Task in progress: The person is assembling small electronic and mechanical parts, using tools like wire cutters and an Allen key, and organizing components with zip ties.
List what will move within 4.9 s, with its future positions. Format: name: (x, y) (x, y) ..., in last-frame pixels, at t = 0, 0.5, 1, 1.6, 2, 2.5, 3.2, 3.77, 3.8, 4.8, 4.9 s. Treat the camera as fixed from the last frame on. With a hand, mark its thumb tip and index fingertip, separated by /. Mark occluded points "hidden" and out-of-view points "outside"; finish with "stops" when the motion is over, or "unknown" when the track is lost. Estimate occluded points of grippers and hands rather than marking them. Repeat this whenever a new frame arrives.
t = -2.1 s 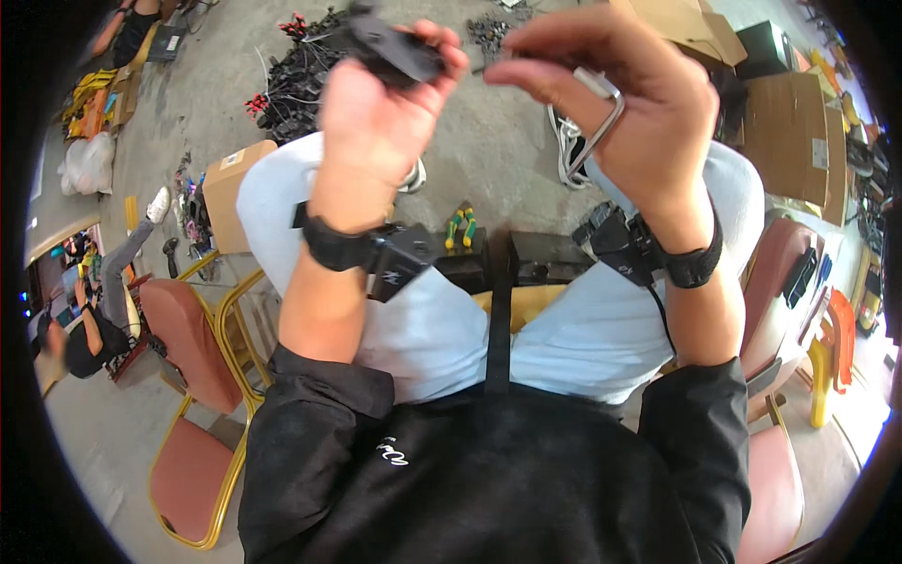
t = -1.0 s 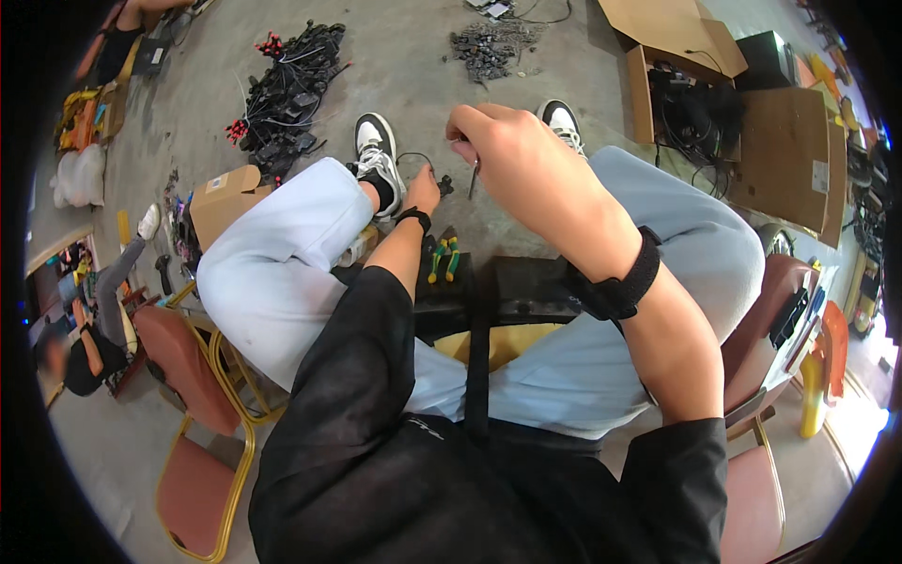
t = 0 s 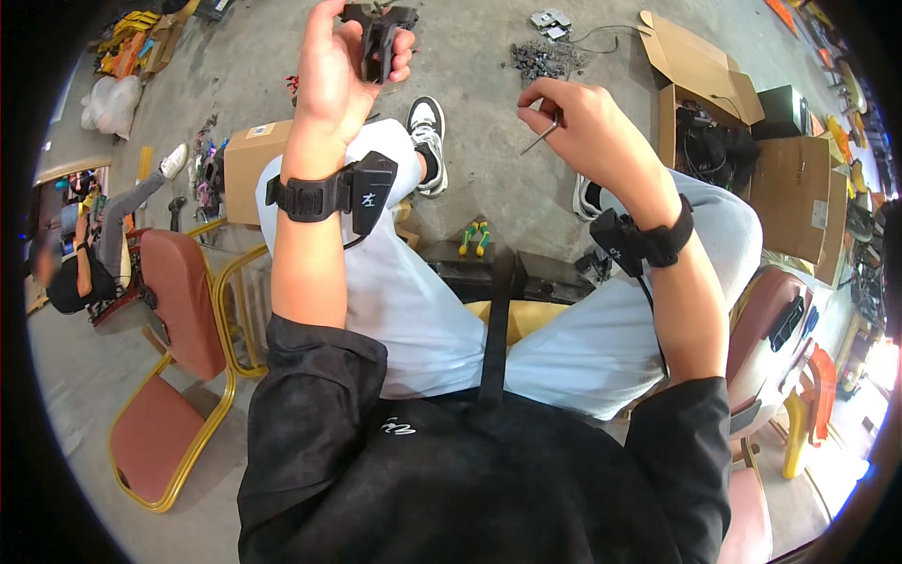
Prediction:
black plastic lever housing with cable: (378, 39) (450, 93) (519, 99) (545, 217) (597, 272) (657, 244) (666, 246) (662, 247) (661, 247) (657, 241) (657, 240)
silver Allen key: (541, 135) (600, 137) (589, 153) (556, 254) (610, 319) (693, 241) (695, 249) (692, 250) (692, 250) (689, 244) (690, 242)
left hand: outside/(418, 18) (408, 11)/(534, 67) (460, 49)/(524, 70) (541, 195)/(573, 219) (573, 185)/(540, 211) (554, 65)/(551, 57) (549, 69)/(542, 65) (541, 65)/(536, 61) (540, 68)/(535, 64) (550, 96)/(548, 89) (559, 91)/(557, 82)
right hand: (532, 115)/(536, 108) (570, 88)/(568, 85) (561, 124)/(569, 90) (547, 251)/(588, 225) (600, 301)/(635, 280) (672, 261)/(688, 254) (689, 264)/(697, 257) (688, 268)/(695, 258) (688, 268)/(695, 259) (683, 263)/(690, 252) (677, 264)/(690, 252)

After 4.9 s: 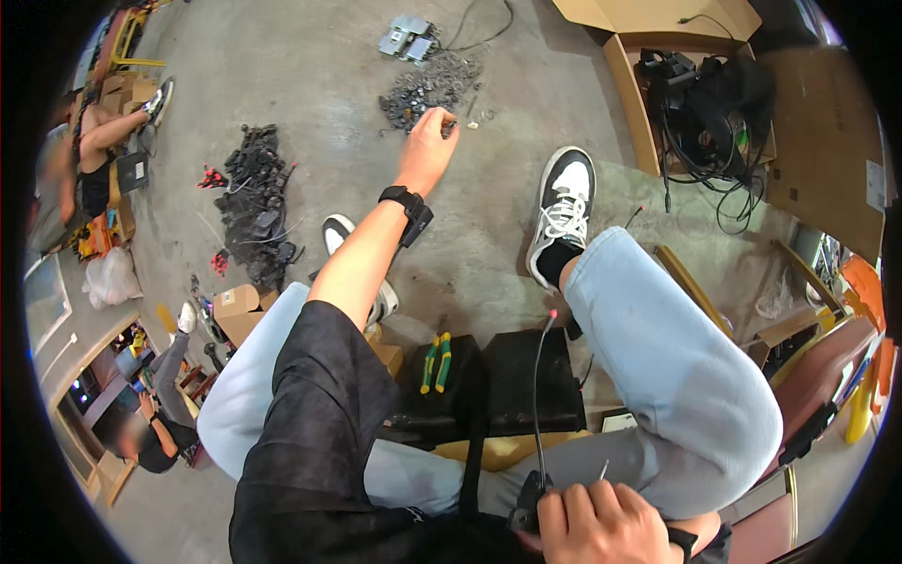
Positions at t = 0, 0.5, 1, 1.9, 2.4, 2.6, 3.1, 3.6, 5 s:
black plastic lever housing with cable: (528, 505) (379, 547) outside (236, 484) (249, 502) (251, 504) (254, 503) (275, 486) (251, 467)
silver Allen key: (605, 471) (458, 533) (255, 544) hidden hidden hidden hidden (347, 516) (324, 500)
small metal coil spring: (448, 128) (156, 332) (203, 533) (215, 474) (231, 478) (232, 479) (221, 483) (235, 468) (233, 464)
small black round bushing: hidden (156, 332) (211, 539) (226, 470) (234, 475) (237, 478) (245, 471) (259, 464) (243, 460)
left hand: (457, 131)/(449, 122) (134, 351)/(141, 290) (209, 545)/(173, 516) (219, 482)/(196, 461) (249, 482)/(210, 473) (250, 485)/(216, 476) (236, 488)/(205, 477) (238, 475)/(225, 455) (226, 468)/(225, 446)
right hand: (546, 536)/(570, 522) outside/(469, 549) outside/(237, 554) (248, 484)/(236, 442) (252, 493)/(249, 454) (258, 495)/(250, 457) (265, 492)/(251, 466) (281, 481)/(268, 463) (263, 476)/(274, 446)

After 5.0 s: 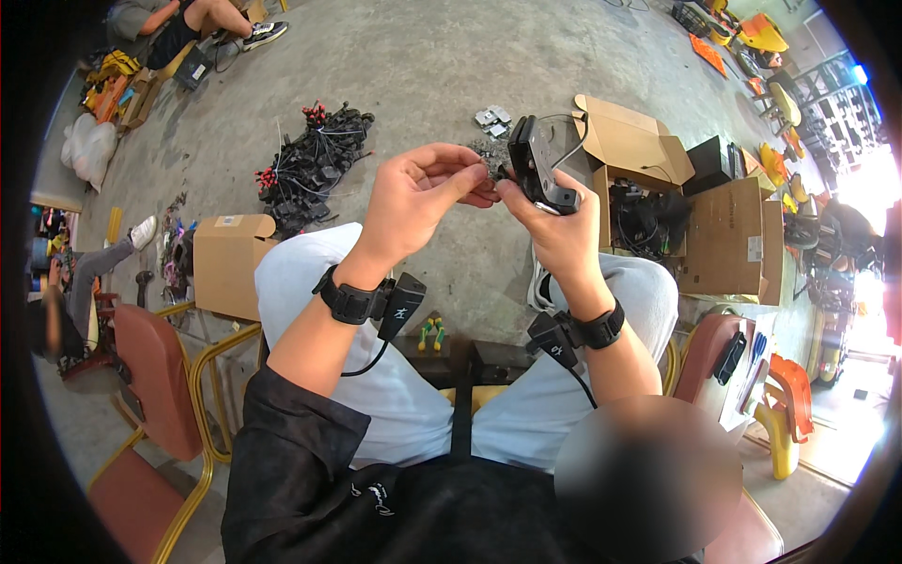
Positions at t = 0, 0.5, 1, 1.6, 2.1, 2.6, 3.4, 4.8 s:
black plastic lever housing with cable: (536, 165) (532, 166) (539, 162) (542, 161) (529, 166) (538, 161) (560, 154) (521, 169)
silver Allen key: (547, 207) (544, 208) hidden hidden hidden hidden (507, 162) (481, 214)
small metal coil spring: (492, 171) (492, 172) (494, 175) (495, 191) (489, 188) (490, 184) (482, 177) (478, 168)
small black round bushing: (500, 173) (501, 172) (504, 172) (506, 181) (504, 182) (500, 180) (528, 177) (495, 195)
left hand: (478, 172)/(484, 164) (479, 178)/(485, 170) (479, 180)/(487, 157) (493, 203)/(498, 168) (491, 204)/(494, 170) (487, 202)/(485, 174) (479, 197)/(476, 173) (482, 189)/(468, 167)
right hand: (504, 189)/(509, 185) (504, 189)/(513, 189) (506, 188)/(512, 188) (514, 188)/(514, 187) (509, 198)/(505, 194) (509, 193)/(504, 178) (524, 189)/(526, 175) (503, 207)/(495, 196)

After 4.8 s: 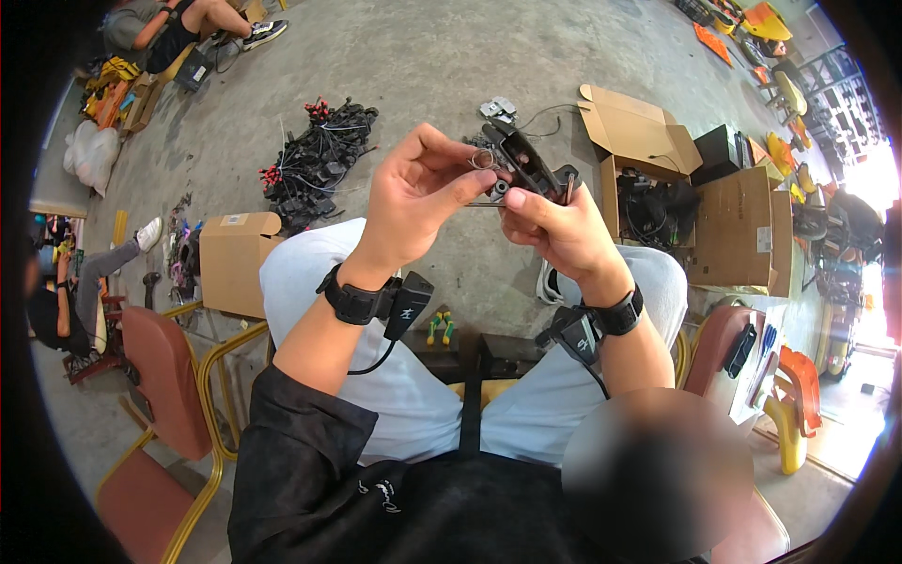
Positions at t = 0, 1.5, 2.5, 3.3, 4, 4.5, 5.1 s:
black plastic lever housing with cable: (526, 159) (539, 155) (532, 165) (558, 152) (560, 153) (551, 152) (524, 156)
silver Allen key: (486, 206) hidden hidden hidden hidden hidden (551, 177)
small metal coil spring: (482, 159) (501, 192) (515, 212) (507, 183) (500, 189) (500, 179) (469, 153)
small black round bushing: (500, 186) (506, 193) (515, 212) (507, 183) (500, 189) (499, 181) (469, 155)
left hand: (486, 180)/(471, 159) (478, 195)/(491, 188) (500, 218)/(508, 201) (491, 197)/(498, 171) (503, 214)/(500, 164) (497, 195)/(491, 156) (470, 168)/(468, 144)
right hand: (508, 198)/(500, 188) (523, 195)/(521, 193) (532, 209)/(516, 205) (524, 186)/(513, 186) (516, 199)/(517, 191) (515, 186)/(516, 181) (526, 177)/(520, 210)

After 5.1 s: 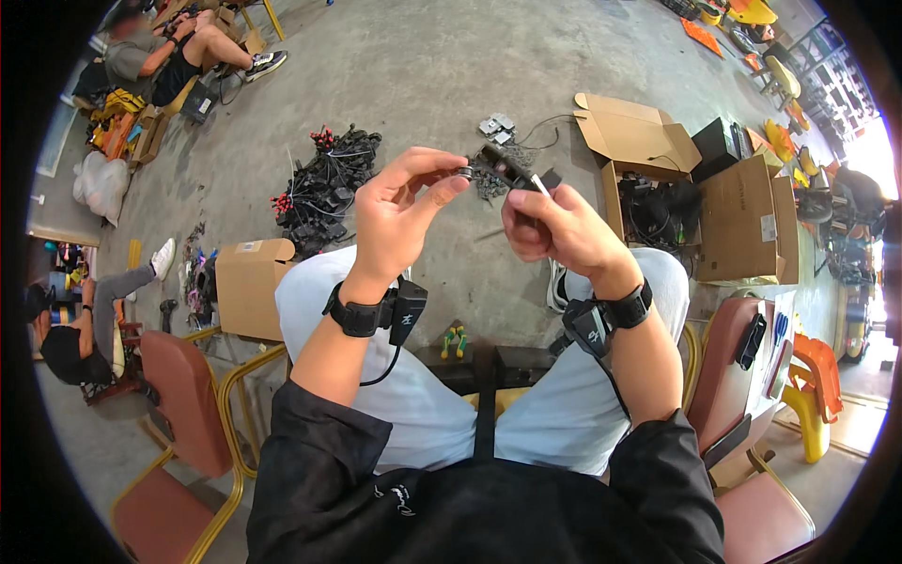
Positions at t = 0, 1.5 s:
black plastic lever housing with cable: (513, 171) (493, 204)
silver Allen key: (540, 188) (496, 273)
left hand: (464, 186)/(461, 164) (497, 222)/(513, 192)
right hand: (516, 190)/(514, 221) (514, 221)/(546, 260)

